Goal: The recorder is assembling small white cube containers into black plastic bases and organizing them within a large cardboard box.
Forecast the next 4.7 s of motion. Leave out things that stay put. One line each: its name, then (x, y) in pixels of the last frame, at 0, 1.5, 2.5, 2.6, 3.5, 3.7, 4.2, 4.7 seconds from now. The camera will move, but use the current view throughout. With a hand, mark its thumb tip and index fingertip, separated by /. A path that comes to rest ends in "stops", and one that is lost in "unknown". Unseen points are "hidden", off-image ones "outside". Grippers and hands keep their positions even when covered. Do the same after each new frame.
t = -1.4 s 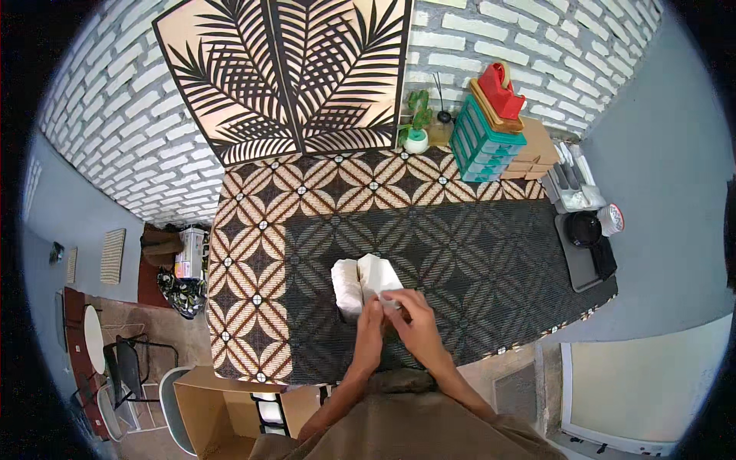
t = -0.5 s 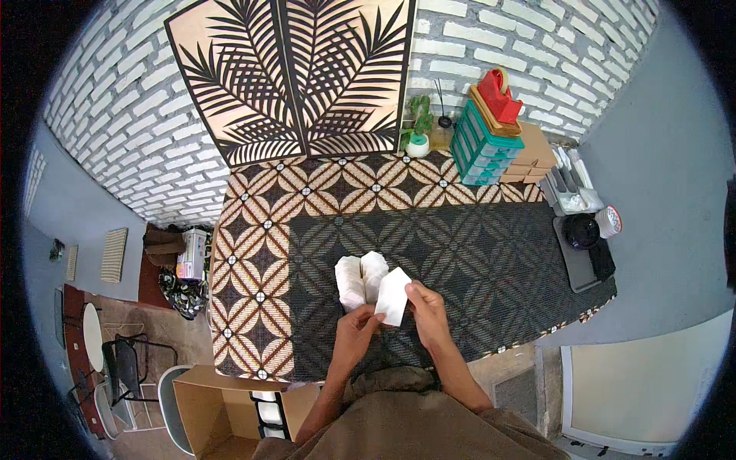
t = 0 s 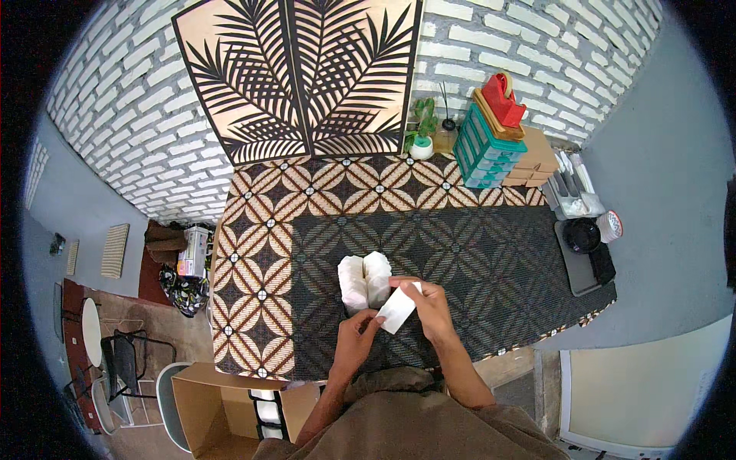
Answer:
folded white napkin: (398, 308) (357, 300) hidden hidden hidden hidden hidden hidden
left hand: (381, 318)/(380, 318) (351, 315)/(339, 293) (357, 297)/(335, 273) (353, 292)/(333, 270) (348, 306)/(334, 272) (348, 301)/(334, 271) (330, 335)/(337, 311) (325, 439)/(333, 421)
right hand: (403, 284)/(392, 283) (381, 324)/(382, 303) (373, 287)/(396, 257) (376, 283)/(396, 255) (376, 296)/(375, 292) (376, 294)/(375, 291) (356, 357)/(345, 329) (334, 420)/(326, 415)

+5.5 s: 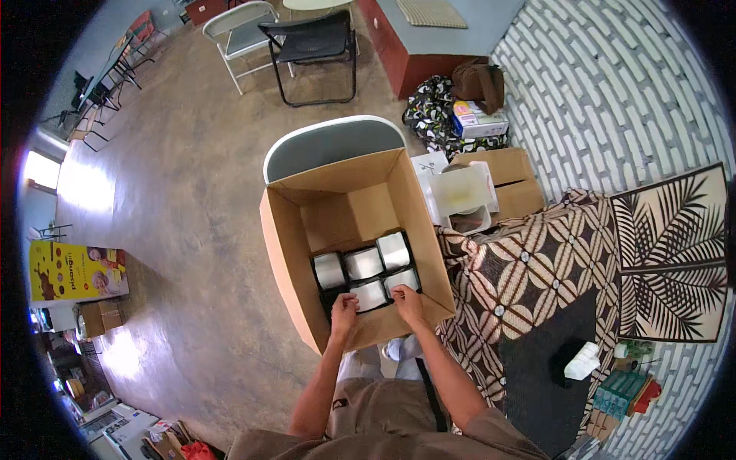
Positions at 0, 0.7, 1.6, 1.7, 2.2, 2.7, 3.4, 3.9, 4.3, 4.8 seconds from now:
black holder with folded white napkins: (577, 362) (577, 362) (577, 362) (577, 362) (577, 362) (577, 362) (579, 363) (580, 386) stops
black tissue box base with white tissues: (329, 270) (329, 270) (327, 272) (330, 269) (345, 246) (542, 293) (561, 315) stops
stack of black tissue box lids: (332, 300) (343, 302) (339, 308) (343, 306) (337, 292) (430, 309) (525, 358) (529, 372) (537, 370) (560, 381)
left hand: (351, 301)/(354, 296) (336, 300)/(326, 294) (353, 313)/(332, 311) (355, 310)/(334, 308) (346, 298)/(324, 289) (414, 310)/(415, 279) (528, 355)/(527, 336) (538, 365)/(531, 348) (530, 367)/(537, 339) (565, 339)/(577, 320)
right hand: (394, 293)/(393, 290) (342, 261)/(342, 259) (343, 261)/(338, 256) (346, 260)/(342, 256) (375, 246)/(373, 239) (536, 321)/(540, 318) (551, 373)/(556, 369) (556, 394)/(560, 391) (538, 389)/(544, 388) (563, 366)/(570, 364)

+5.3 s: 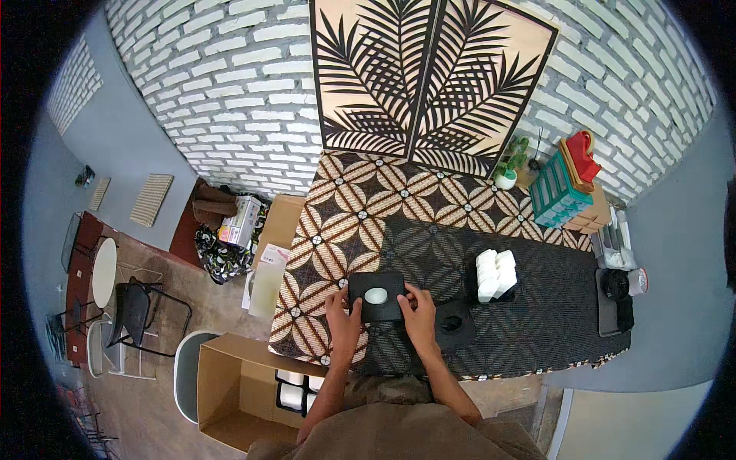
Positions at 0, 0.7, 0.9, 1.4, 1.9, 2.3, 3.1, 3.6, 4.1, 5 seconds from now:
black tissue box base with white tissues: (376, 299) (376, 299) (374, 292) (356, 255) (343, 163) (341, 157) stops
black tissue box base with white tissues: (312, 404) (312, 404) (312, 404) (312, 404) (312, 404) (312, 404) (312, 404) (312, 404) (346, 401) (336, 338)
black tissue box lid with oval hole: (376, 296) (377, 297) (373, 289) (356, 252) (343, 160) (341, 153) (339, 147) stops
left hand: (358, 300)/(346, 288) (353, 283)/(352, 273) (344, 276)/(348, 267) (331, 235)/(334, 232) (320, 165)/(324, 161) (320, 157)/(322, 155) (259, 380)/(266, 377) (307, 420)/(310, 415) (354, 415)/(355, 415) (315, 359)/(305, 346)
right hand: (401, 297)/(407, 286) (400, 283)/(405, 270) (400, 276)/(400, 263) (381, 243)/(389, 244) (354, 159)/(369, 159) (354, 153)/(367, 155) (304, 319)/(300, 321) (316, 396)/(315, 391) (340, 396)/(339, 388) (364, 337)/(368, 318)

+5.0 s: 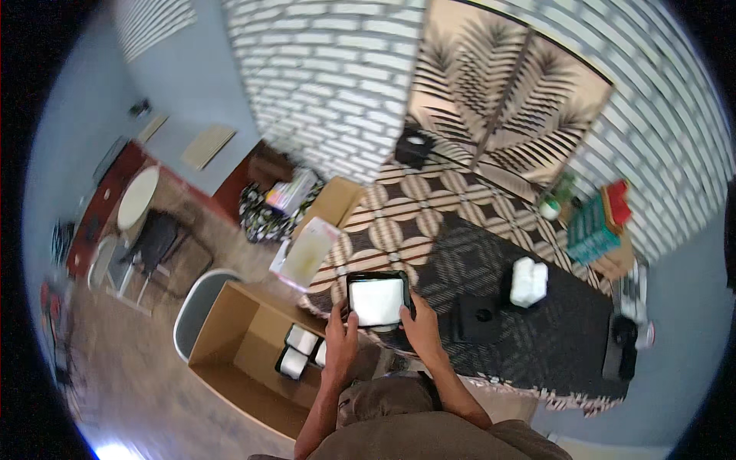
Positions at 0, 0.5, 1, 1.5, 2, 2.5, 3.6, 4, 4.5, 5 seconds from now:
black tissue box base with white tissues: (377, 300) (415, 292) (426, 293) (426, 293) (426, 293) (423, 293) (436, 196) (443, 175) (446, 167) (446, 167)
black tissue box lid with oval hole: hidden hidden (482, 311) (425, 290) (423, 293) (422, 293) (437, 193) (446, 169) (449, 157) (449, 157)
left hand: (351, 316)/(343, 303) (386, 302)/(379, 290) (382, 307)/(382, 294) (397, 294)/(394, 282) (397, 298)/(395, 281) (398, 272)/(397, 264) (408, 174)/(403, 166) (415, 165)/(404, 148) (379, 206)/(371, 218) (281, 371)/(283, 366)
right hand: (401, 309)/(408, 294) (457, 329)/(461, 311) (470, 337)/(479, 315) (418, 321)/(422, 295) (416, 316)/(423, 293) (450, 282)/(449, 275) (446, 191)/(460, 196) (453, 168)/(467, 173) (439, 204)/(441, 200) (318, 345)/(313, 344)

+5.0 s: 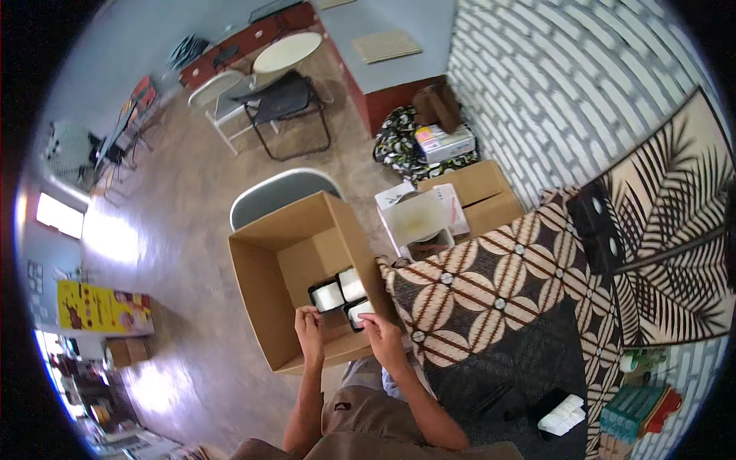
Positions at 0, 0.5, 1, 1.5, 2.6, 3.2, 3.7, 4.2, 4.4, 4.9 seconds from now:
black tissue box base with white tissues: (360, 314) (373, 324) (361, 325) (358, 320) (506, 363) (506, 363) (506, 363) (500, 360) stops
black tissue box lid with oval hole: hidden hidden hidden hidden (510, 412) (517, 368) (512, 365) (509, 363) stops
left hand: (314, 311)/(319, 308) (364, 330)/(362, 332) (346, 330)/(343, 330) (329, 313)/(323, 309) (475, 338)/(484, 324) (482, 333)/(489, 323) (485, 332)/(492, 319) (498, 318)/(503, 313) (502, 320)/(505, 316) (503, 323)/(500, 317)
right hand: (368, 320)/(365, 314) (390, 327)/(397, 314) (369, 326)/(382, 315) (384, 332)/(401, 316) (477, 415)/(501, 405) (480, 371)/(505, 358) (483, 367)/(506, 355) (516, 359)/(528, 352) (522, 355)/(525, 349) (527, 357)/(524, 351)

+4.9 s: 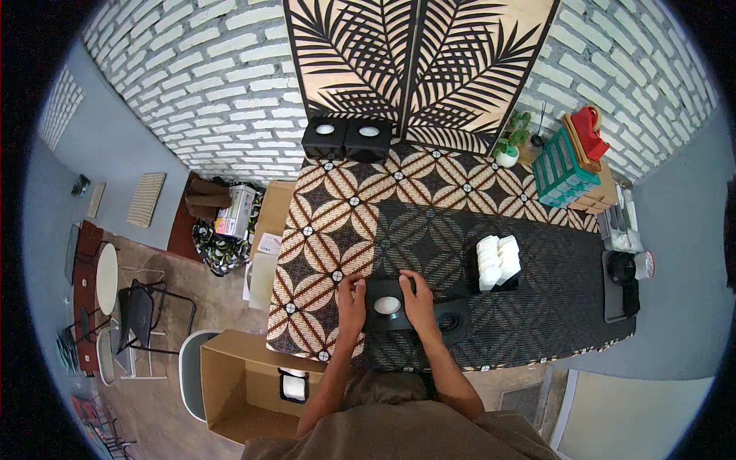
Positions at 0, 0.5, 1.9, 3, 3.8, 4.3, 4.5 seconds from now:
black tissue box base with white tissues: (386, 307) (354, 270) (317, 178) stops
black tissue box base with white tissues: (293, 388) hidden hidden (331, 370) (315, 344) (368, 293) (366, 292)
black tissue box lid with oval hole: (386, 305) (353, 267) (317, 166) stops
left hand: (360, 283)/(359, 279) (322, 251)/(327, 247) (264, 256)/(274, 257) (329, 391)/(328, 394) (289, 378)/(280, 372) (349, 317)/(344, 309) (346, 317)/(339, 307)
right hand: (404, 278)/(402, 274) (381, 259)/(388, 241) (312, 250)/(315, 240) (326, 380)/(322, 370) (328, 356)/(326, 336) (421, 333)/(427, 314) (436, 345)/(437, 323)

